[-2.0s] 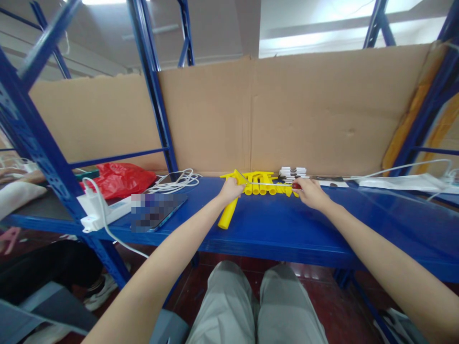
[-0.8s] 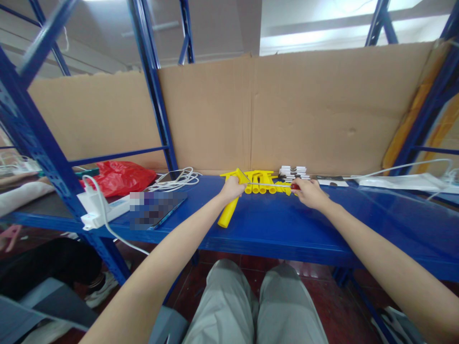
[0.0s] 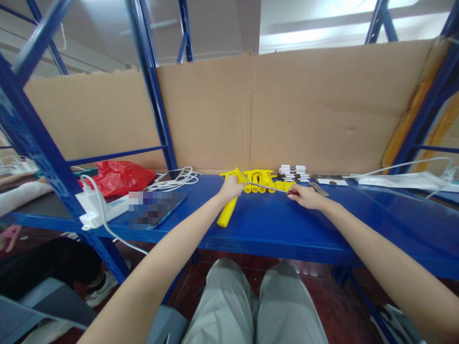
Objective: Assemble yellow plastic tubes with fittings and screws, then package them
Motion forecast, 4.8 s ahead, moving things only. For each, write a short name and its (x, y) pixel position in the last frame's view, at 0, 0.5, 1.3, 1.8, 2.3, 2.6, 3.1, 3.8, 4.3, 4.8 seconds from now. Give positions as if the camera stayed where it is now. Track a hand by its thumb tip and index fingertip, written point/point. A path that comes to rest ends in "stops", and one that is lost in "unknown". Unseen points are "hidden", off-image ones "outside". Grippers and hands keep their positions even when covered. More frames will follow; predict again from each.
right hand: (289, 194)/(288, 195) (290, 191)/(289, 195) (292, 191)/(296, 191) (292, 193)/(297, 192) (292, 193)/(296, 193) (294, 191)/(293, 191) stops

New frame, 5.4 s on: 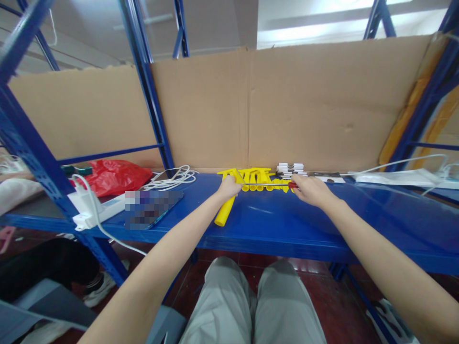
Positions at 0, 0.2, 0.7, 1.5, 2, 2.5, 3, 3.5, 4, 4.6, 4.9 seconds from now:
right hand: (294, 185)/(292, 184) (295, 183)/(292, 183) (294, 188)/(291, 190) (294, 187)/(293, 189) (293, 189)/(293, 191) (289, 191)/(291, 193) (293, 187)/(293, 188) (295, 182)/(293, 182) (293, 185)/(293, 185) (295, 189)/(294, 184) (291, 190)/(290, 189)

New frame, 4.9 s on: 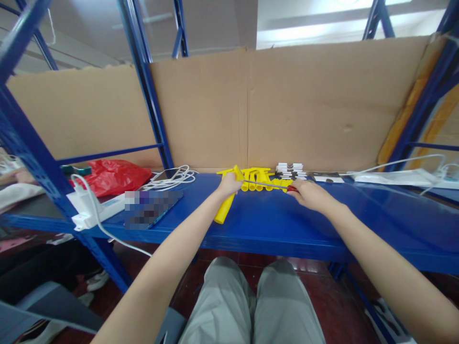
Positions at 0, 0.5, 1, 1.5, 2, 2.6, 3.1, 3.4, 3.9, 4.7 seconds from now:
left hand: (240, 184)/(243, 186) (240, 190)/(243, 193) stops
right hand: (290, 190)/(290, 190) (292, 194)/(291, 192) (292, 195)/(291, 190) (287, 192)/(288, 193) (287, 200)/(289, 197) (288, 197)/(291, 196) (288, 196)/(290, 194) (285, 194)/(288, 194) (286, 191)/(290, 193) (285, 197)/(287, 194)

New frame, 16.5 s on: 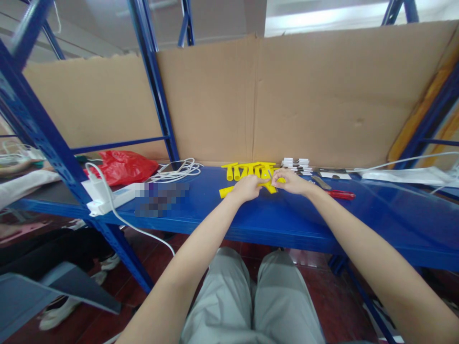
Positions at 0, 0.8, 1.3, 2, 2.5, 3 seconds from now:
yellow plastic tube with T-shaped fitting: (248, 187) (248, 188) (247, 186) (253, 178) (251, 181) (255, 187)
left hand: (259, 187)/(269, 180) (258, 186)/(269, 181) (258, 185)/(265, 177) (258, 180)/(271, 171) (259, 171)/(255, 154) (264, 177)/(261, 161)
right hand: (272, 183)/(273, 186) (270, 185)/(270, 186) (268, 183)/(267, 172) (291, 170)/(286, 167) (316, 185)/(312, 187) (316, 185)/(313, 187)

